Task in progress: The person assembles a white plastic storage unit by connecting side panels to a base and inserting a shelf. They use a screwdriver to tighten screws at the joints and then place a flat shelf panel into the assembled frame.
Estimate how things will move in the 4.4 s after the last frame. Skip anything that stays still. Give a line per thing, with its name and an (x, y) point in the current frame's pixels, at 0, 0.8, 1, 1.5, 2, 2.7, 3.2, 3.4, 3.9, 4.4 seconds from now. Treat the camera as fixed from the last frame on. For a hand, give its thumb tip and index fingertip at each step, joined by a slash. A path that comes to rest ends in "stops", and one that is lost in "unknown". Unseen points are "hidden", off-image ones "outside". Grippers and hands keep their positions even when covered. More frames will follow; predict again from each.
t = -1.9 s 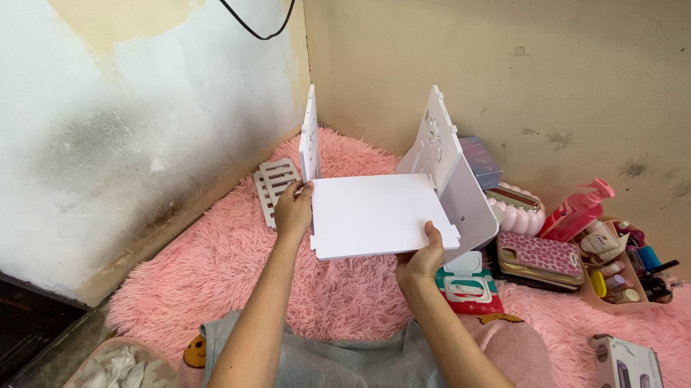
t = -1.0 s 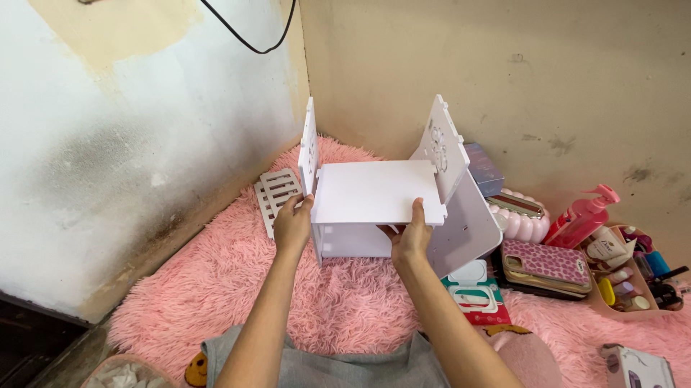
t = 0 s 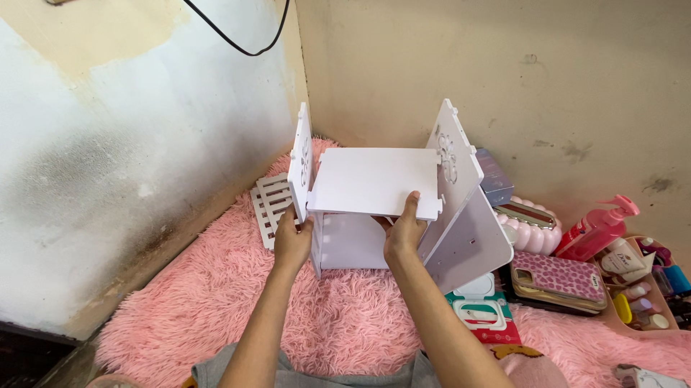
white storage unit frame with cut-out side panels: (365, 224) (352, 227) (353, 227) (352, 227) (357, 228) (357, 231) (353, 231) (353, 231) (352, 232) (356, 226)
left hand: (309, 218)/(298, 203) (314, 219)/(297, 195) (312, 221)/(301, 200) (311, 224)/(303, 202) (298, 226)/(299, 195) (296, 172)/(310, 170) (298, 172)/(312, 172) (298, 172)/(312, 171) (297, 173)/(310, 173) (336, 251)/(336, 250)
right hand: (416, 192)/(409, 193) (379, 195)/(377, 192) (377, 193)/(373, 192) (374, 195)/(371, 193) (379, 198)/(376, 196) (373, 197)/(372, 196) (371, 195)/(369, 194) (369, 195)/(368, 194) (371, 197)/(368, 196) (369, 194)/(368, 202)

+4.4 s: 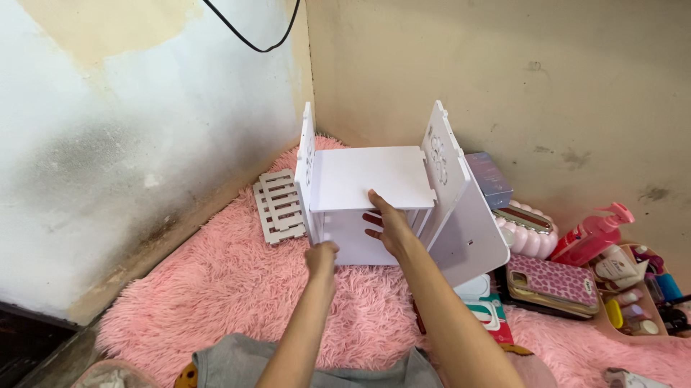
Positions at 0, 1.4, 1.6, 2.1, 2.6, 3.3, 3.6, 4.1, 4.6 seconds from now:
white storage unit frame with cut-out side panels: (356, 223) (380, 226) (380, 226) (379, 226) (379, 226) (379, 226) (380, 227) (383, 224) (353, 222)
left hand: (336, 247)/(336, 246) (351, 198)/(358, 197) (352, 199)/(357, 197) (354, 200)/(354, 197) (354, 200)/(354, 196) (353, 202)/(355, 198) (354, 202)/(355, 201) (369, 195)/(365, 192) (383, 189)/(385, 189)
right hand: (371, 192)/(369, 199) (442, 212)/(455, 184) (436, 212)/(444, 188) (436, 211)/(442, 189) (435, 212)/(443, 187) (433, 216)/(439, 190) (432, 215)/(439, 190) (454, 187)/(440, 179) (445, 161)/(433, 155)

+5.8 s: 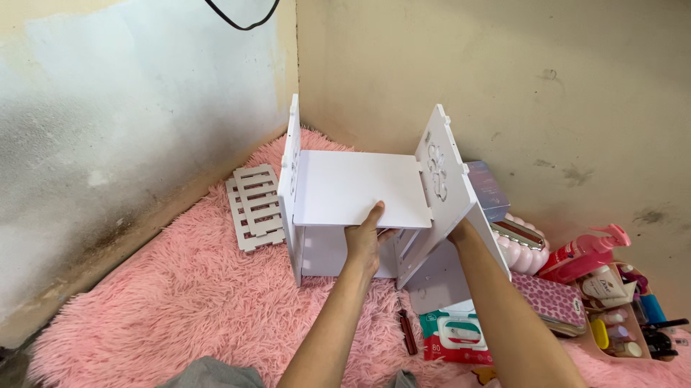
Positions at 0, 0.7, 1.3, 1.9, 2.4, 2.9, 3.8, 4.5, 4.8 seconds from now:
white flat shelf panel: (361, 189) (360, 191) (356, 184) (339, 188) (338, 186) (330, 182) (324, 182) (325, 184) (338, 188)
white storage unit frame with cut-out side panels: (340, 237) (355, 235) (352, 234) (331, 233) (343, 241) (321, 234) (318, 232) (320, 231) (348, 241)
left hand: (381, 204)/(379, 202) (360, 244)/(334, 253) (286, 230)/(285, 221) (263, 209)/(263, 203) (337, 233)/(300, 226) (358, 217)/(361, 224) (355, 218)/(358, 223) (354, 221)/(359, 230) (331, 204)/(302, 203)
right hand: (430, 194)/(426, 182) (438, 222)/(422, 219) (410, 249)/(412, 228) (378, 265)/(405, 232) (372, 275)/(404, 229) (378, 265)/(405, 216) (372, 271)/(398, 217) (376, 271)/(400, 216) (392, 262)/(411, 207)

